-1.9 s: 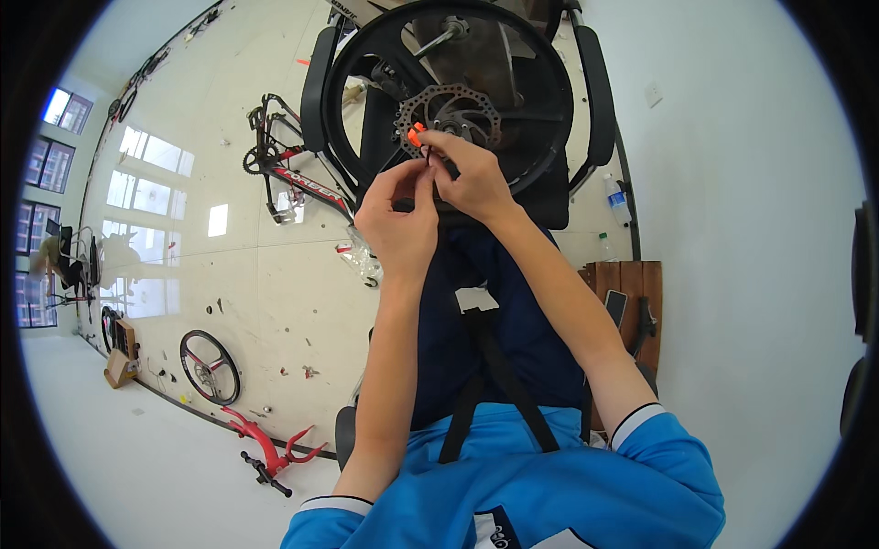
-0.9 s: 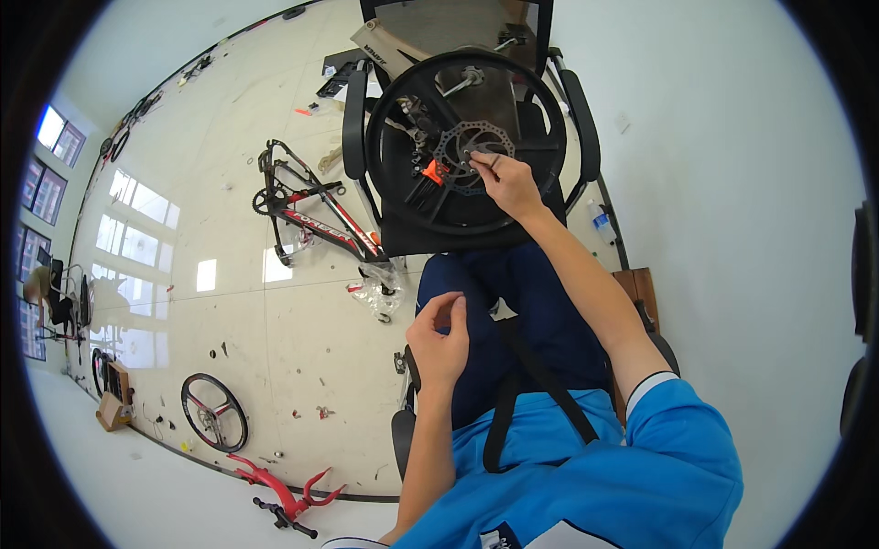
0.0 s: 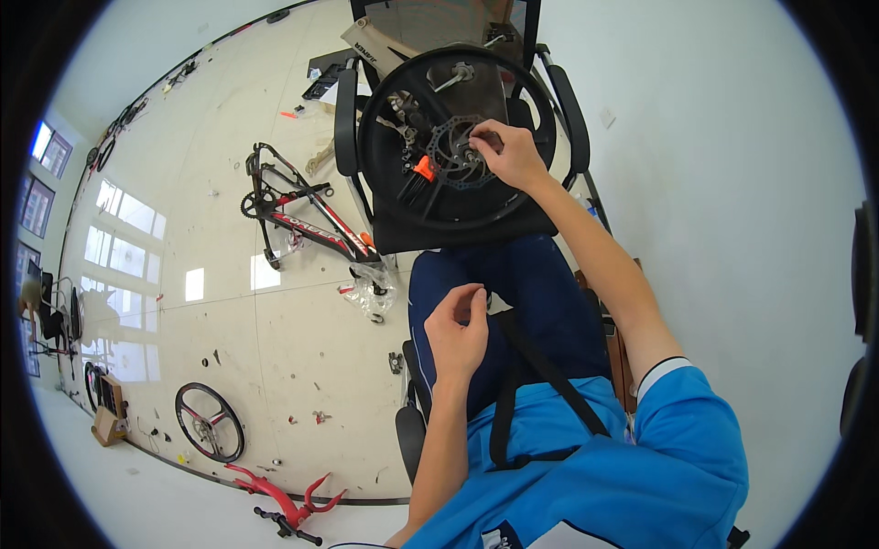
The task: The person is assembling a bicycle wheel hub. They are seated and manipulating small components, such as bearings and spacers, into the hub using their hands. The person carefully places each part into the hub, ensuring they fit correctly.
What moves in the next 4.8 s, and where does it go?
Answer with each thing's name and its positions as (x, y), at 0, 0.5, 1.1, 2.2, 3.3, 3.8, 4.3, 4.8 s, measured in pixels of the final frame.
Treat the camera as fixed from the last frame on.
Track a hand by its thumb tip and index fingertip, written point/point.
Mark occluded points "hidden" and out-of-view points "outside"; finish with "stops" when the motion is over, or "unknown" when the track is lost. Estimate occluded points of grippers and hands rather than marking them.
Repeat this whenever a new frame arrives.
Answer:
small black hex key: (481, 151) (485, 172) hidden (491, 150) (491, 126) (481, 129) hidden hidden
left hand: (479, 293)/(479, 289) (480, 293)/(479, 289) (490, 294)/(486, 289) (497, 294)/(494, 290) (489, 290)/(485, 285) stops
right hand: (473, 141)/(476, 136) (474, 162)/(473, 157) (474, 167)/(477, 159) (455, 149)/(478, 166) (482, 123)/(467, 139) (475, 124)/(475, 140) (481, 151)/(475, 145) (484, 148)/(476, 143)

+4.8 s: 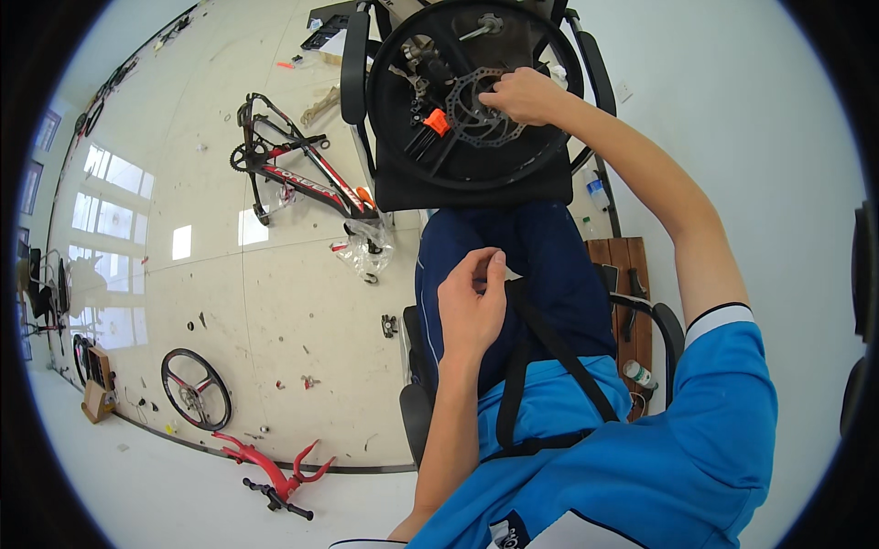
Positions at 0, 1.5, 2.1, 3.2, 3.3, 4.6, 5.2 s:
right hand: (505, 105)/(497, 100) (502, 110)/(506, 102) (503, 97)/(504, 92) (501, 104)/(507, 97) (502, 103)/(508, 96) (513, 106)/(526, 104) (489, 108)/(498, 106)

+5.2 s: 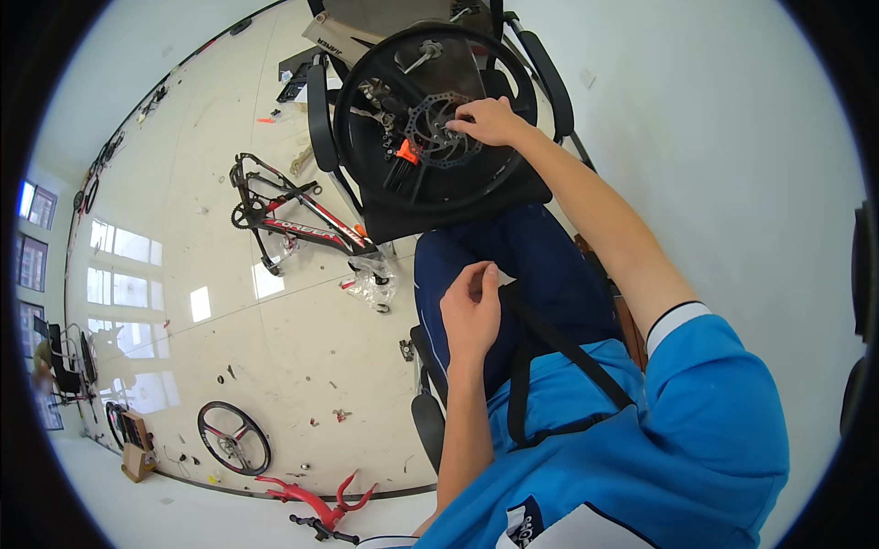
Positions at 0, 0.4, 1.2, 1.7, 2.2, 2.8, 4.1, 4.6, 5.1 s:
small black hex key: (455, 121) (460, 119) (471, 117) (471, 116) (473, 117) (469, 140) stops
right hand: (450, 129)/(460, 125) (454, 122)/(464, 113) (473, 127)/(483, 121) (473, 125)/(483, 116) (474, 125)/(483, 118) (469, 138)/(465, 160) (467, 149)/(471, 175) (473, 148)/(477, 172) (472, 149)/(480, 172)

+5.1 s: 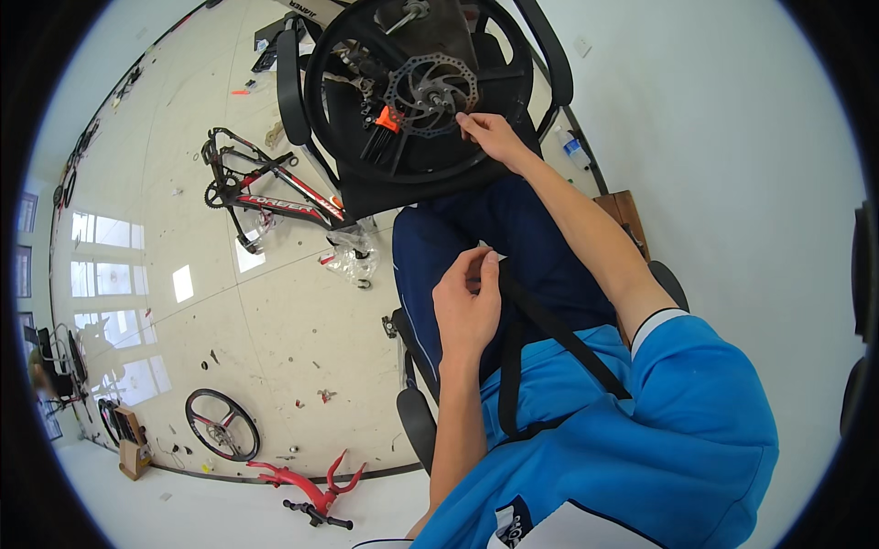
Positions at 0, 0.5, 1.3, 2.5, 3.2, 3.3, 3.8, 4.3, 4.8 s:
left hand: (491, 253)/(489, 252) (491, 254)/(489, 252) (489, 254)/(486, 250) (465, 248)/(464, 246) (472, 247)/(471, 245) (467, 247)/(467, 245) (464, 247)/(464, 245) (468, 246)/(467, 245) (454, 245)/(455, 242)
right hand: (458, 116)/(467, 141) (461, 107)/(470, 129) (461, 110)/(473, 101) (448, 121)/(460, 120) (445, 118)/(457, 118) (446, 118)/(458, 119) (441, 110)/(457, 102) (442, 117)/(454, 125) (430, 118)/(442, 125)

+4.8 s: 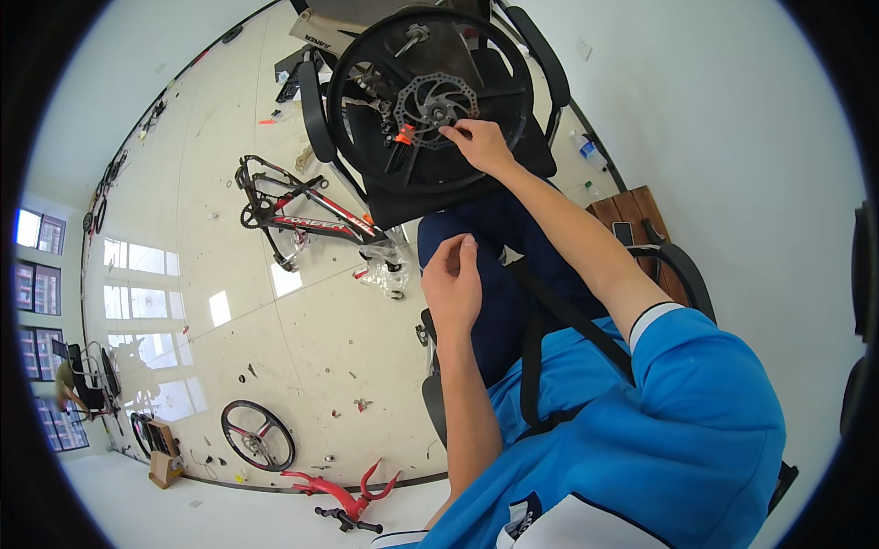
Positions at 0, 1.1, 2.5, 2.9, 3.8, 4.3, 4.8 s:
small black hex key: (457, 129) (456, 125) (454, 120) (453, 117) (452, 123) (452, 125) (463, 102)
right hand: (442, 130)/(455, 136) (437, 125)/(452, 137) (439, 125)/(454, 132) (440, 123)/(457, 123) (439, 125)/(450, 131) (440, 127)/(450, 130) (454, 109)/(469, 111)

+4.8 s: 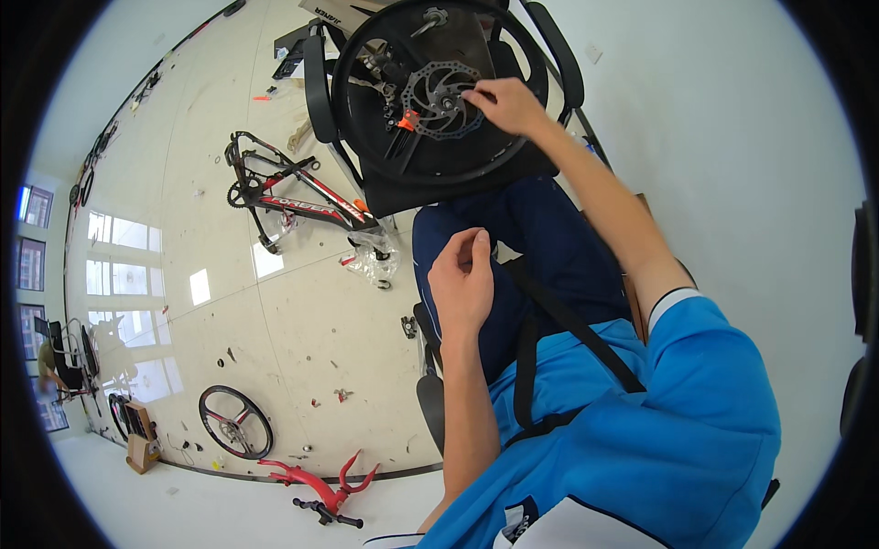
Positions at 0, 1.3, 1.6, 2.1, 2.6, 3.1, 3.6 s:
black bicycle wheel with brake disc: (438, 91) (438, 91) (438, 91) (438, 91) (438, 91) (438, 91) (427, 111)
small black hex key: (475, 92) (435, 76) (446, 77) (446, 79) hidden hidden hidden
left hand: (484, 233)/(484, 234) (485, 234)/(484, 234) (473, 233)/(472, 232) (463, 233)/(465, 233) (451, 237)/(453, 236) (476, 251)/(473, 248) (460, 258)/(459, 255)
right hand: (465, 98)/(480, 102) (437, 87)/(448, 73) (447, 85)/(454, 74) (445, 89)/(454, 76) (438, 96)/(455, 78) (405, 137)/(437, 105) (476, 157)/(473, 151)

